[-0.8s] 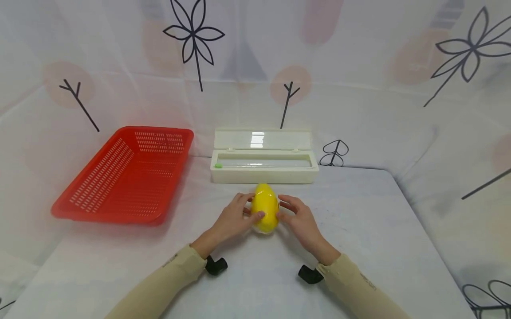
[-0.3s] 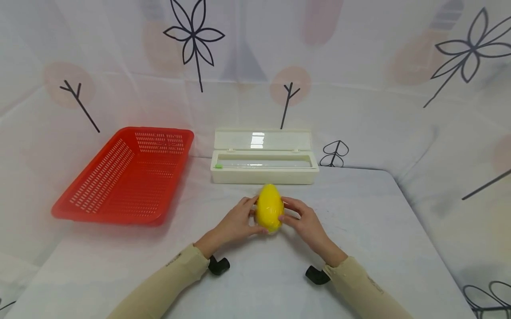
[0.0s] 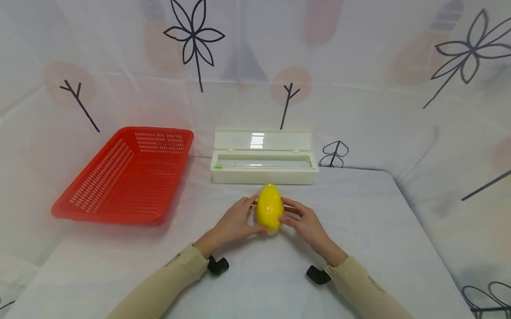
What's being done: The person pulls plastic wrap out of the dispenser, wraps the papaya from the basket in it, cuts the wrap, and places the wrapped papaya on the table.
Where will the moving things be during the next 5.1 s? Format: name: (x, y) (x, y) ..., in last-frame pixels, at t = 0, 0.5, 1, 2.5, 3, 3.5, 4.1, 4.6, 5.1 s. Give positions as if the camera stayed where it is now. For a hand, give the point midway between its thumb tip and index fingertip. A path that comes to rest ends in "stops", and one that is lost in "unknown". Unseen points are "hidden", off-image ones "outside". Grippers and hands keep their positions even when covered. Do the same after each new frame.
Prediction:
left hand: (271, 214) (266, 211) (273, 211) (261, 203) (259, 202) (266, 203) (272, 207) (264, 209) (261, 210)
right hand: (286, 209) (290, 207) (289, 207) (292, 207) (298, 205) (297, 206) (286, 206) (279, 212) (276, 213)

